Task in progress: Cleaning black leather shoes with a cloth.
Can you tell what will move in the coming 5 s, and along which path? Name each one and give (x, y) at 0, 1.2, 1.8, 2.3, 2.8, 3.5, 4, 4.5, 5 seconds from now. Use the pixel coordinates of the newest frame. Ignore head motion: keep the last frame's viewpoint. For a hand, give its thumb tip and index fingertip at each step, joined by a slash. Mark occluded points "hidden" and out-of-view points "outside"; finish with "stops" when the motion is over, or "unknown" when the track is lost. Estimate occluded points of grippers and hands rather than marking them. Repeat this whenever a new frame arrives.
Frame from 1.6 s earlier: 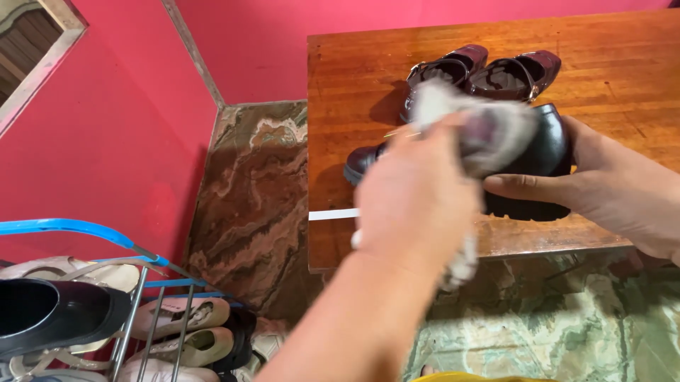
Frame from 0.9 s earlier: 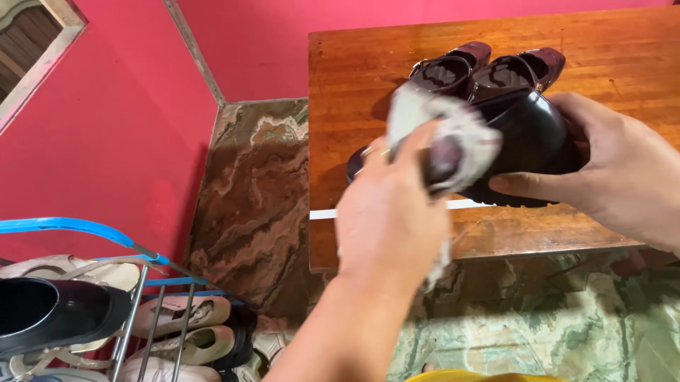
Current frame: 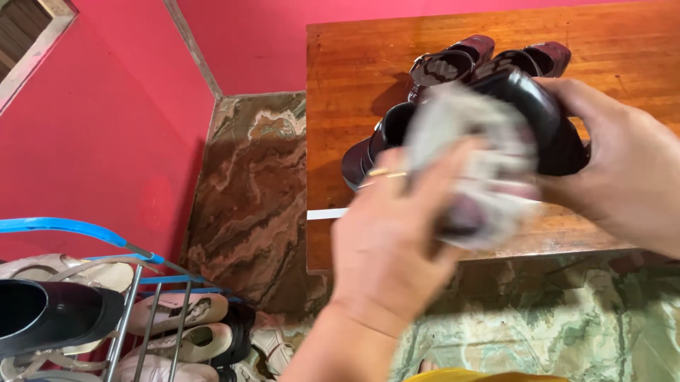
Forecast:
black leather loafer: (521, 111) (373, 128) (440, 111) (438, 176) (470, 120) (458, 157) (446, 109) (412, 127) (486, 132)
white checked cloth: (473, 159) (447, 120) (463, 186) (388, 125) (453, 152) (404, 147) (449, 155) (480, 163) (450, 147)
left hand: (469, 238)/(477, 143) (451, 175)/(447, 166) (438, 236)/(432, 155) (389, 172)/(390, 138) (426, 200)/(431, 138) (390, 185)/(391, 129) (413, 200)/(429, 128) (426, 199)/(463, 140) (405, 176)/(426, 117)
right hand: (492, 181)/(518, 95) (505, 166)/(456, 165) (508, 161)/(467, 158) (462, 154)/(429, 171) (477, 165)/(440, 164) (469, 160)/(430, 178) (481, 144)/(434, 146) (478, 148)/(432, 150) (503, 140)/(460, 145)

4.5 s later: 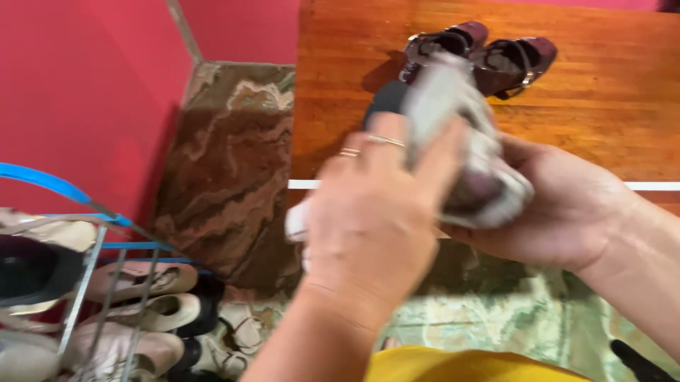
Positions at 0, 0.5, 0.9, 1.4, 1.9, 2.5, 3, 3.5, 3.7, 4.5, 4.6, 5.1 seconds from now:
black leather loafer: (398, 106) (474, 119) (482, 120) (407, 108) (452, 120) (416, 90) (463, 118) (418, 174) (418, 150) (432, 150) (444, 165) (424, 161)
white checked cloth: (467, 149) (437, 128) (445, 127) (467, 157) (394, 125) (479, 167) (415, 165) (359, 158) (424, 175) (436, 173) (411, 169) (371, 142)
left hand: (406, 184)/(452, 121) (386, 157)/(415, 92) (402, 160)/(436, 98) (414, 188)/(460, 147) (367, 184)/(379, 99) (434, 187)/(481, 138) (411, 212)/(401, 139) (366, 188)/(347, 136) (420, 227)/(415, 165) (423, 218)/(434, 153) (379, 213)/(399, 154) (363, 187)/(366, 124)
right hand: (465, 134)/(417, 133) (490, 128)/(446, 130) (493, 133)/(446, 132) (491, 128)/(449, 141) (483, 116)/(445, 128) (505, 116)/(449, 135) (501, 117)/(458, 130) (489, 141)/(447, 164) (493, 132)/(451, 157) (510, 128)/(459, 152) (511, 125)/(460, 153) (490, 130)/(455, 150)

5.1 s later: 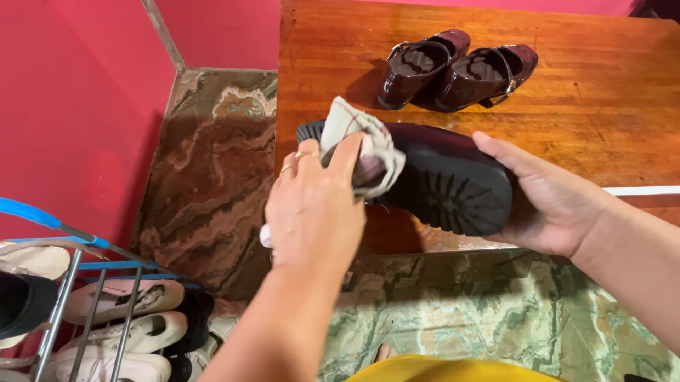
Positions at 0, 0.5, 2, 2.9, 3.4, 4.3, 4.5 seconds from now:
black leather loafer: (414, 170) (418, 169) (400, 161) (407, 168) (416, 174) (421, 186) (413, 179)
white checked cloth: (359, 154) (368, 137) (326, 118) (347, 125) (366, 133) (395, 135) (363, 129)
left hand: (353, 199)/(354, 136) (353, 168)/(358, 131) (315, 130)/(304, 122) (321, 148)/(329, 122) (345, 166)/(341, 133) (363, 170)/(367, 134) (345, 164)/(349, 127)
right hand: (479, 138)/(445, 157) (478, 137)/(441, 156) (467, 141)/(445, 147) (474, 145)/(453, 149) (465, 150)/(457, 149) (451, 182)/(451, 151) (453, 179)/(456, 138)

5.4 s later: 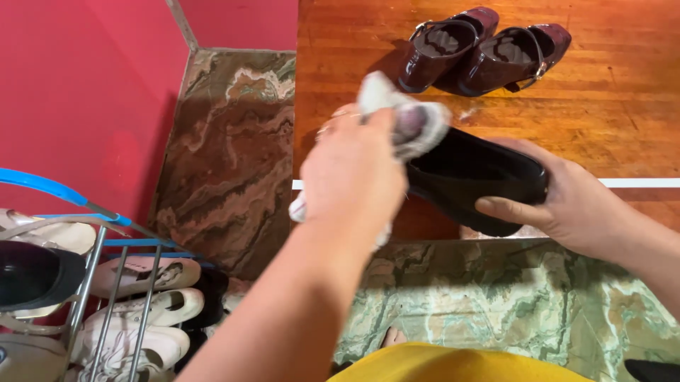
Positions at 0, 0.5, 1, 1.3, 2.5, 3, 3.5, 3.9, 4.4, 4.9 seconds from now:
black leather loafer: (441, 172) (440, 172) (436, 166) (432, 158) (456, 150) (458, 156) (455, 144) (458, 130) (505, 138) (362, 101)
white checked cloth: (401, 122) (394, 127) (385, 128) (342, 127) (369, 123) (410, 108) (414, 92) (418, 69) (492, 72) (544, 88)
left hand: (378, 159)/(383, 123) (381, 165)/(374, 133) (384, 162)/(374, 117) (345, 151)/(330, 122) (376, 167)/(355, 108) (377, 144)/(400, 96) (375, 111)/(418, 84) (385, 88)/(421, 74) (470, 83)/(472, 72) (511, 107)/(507, 93)
right hand: (474, 208)/(492, 149) (479, 214)/(496, 149) (482, 219)/(488, 140) (490, 217)/(488, 142) (539, 190)/(517, 121) (528, 196)/(509, 128) (529, 184)/(568, 68) (524, 169)/(568, 55) (505, 166)/(562, 52) (494, 165)/(549, 56)

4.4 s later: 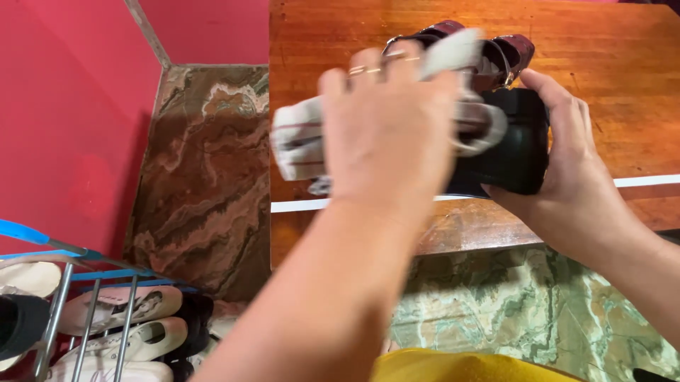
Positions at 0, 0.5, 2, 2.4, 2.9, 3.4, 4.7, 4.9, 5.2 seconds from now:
black leather loafer: (478, 159) (330, 125) (410, 129) (451, 129) (478, 142) (462, 135) (484, 149) (389, 109) (313, 119)
white checked cloth: (459, 95) (510, 113) (476, 172) (409, 149) (403, 129) (394, 114) (453, 86) (556, 161) (522, 92)
left hand: (437, 106)/(440, 95) (478, 133)/(474, 117) (442, 194)/(456, 162) (394, 196)/(393, 149) (379, 144)/(392, 144) (379, 136)/(382, 120) (422, 116)/(426, 75) (520, 169)/(517, 152) (474, 98)/(473, 77)
right hand: (480, 187)/(528, 73) (469, 187)/(515, 78) (467, 201)/(519, 95) (492, 176)/(506, 95) (469, 191)/(499, 86) (476, 186)/(510, 67) (533, 121)/(506, 77) (527, 130)/(509, 75) (518, 122)/(481, 92)

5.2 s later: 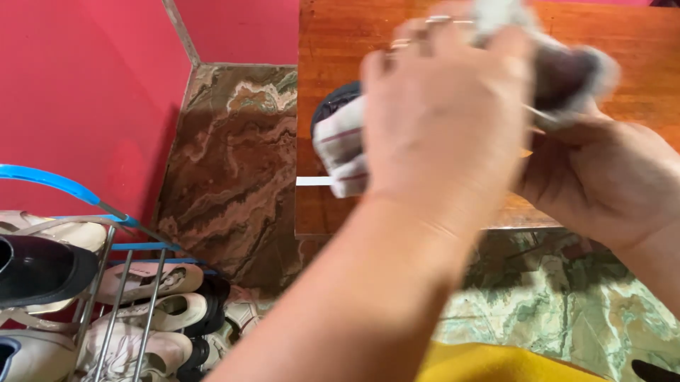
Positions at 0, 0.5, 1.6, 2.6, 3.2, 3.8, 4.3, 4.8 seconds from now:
black leather loafer: (340, 100) (351, 110) (373, 102) (488, 133) (489, 140) (460, 161) (442, 178) (382, 105)
white checked cloth: (537, 69) (520, 73) (485, 99) (458, 138) (474, 147) (426, 160) (396, 142) (445, 153)
left hand: (492, 75)/(492, 57) (489, 96)/(499, 74) (458, 117)/(460, 112) (431, 181)/(452, 132) (448, 172)/(463, 155) (397, 180)/(418, 155) (370, 181)/(382, 139) (412, 175)/(431, 157)
right hand: (533, 105)/(498, 78) (551, 105)/(509, 92) (553, 105)/(510, 105) (535, 130)/(496, 167) (523, 135)/(484, 164) (492, 156)/(471, 170) (475, 151)/(453, 161) (480, 142)/(448, 150)

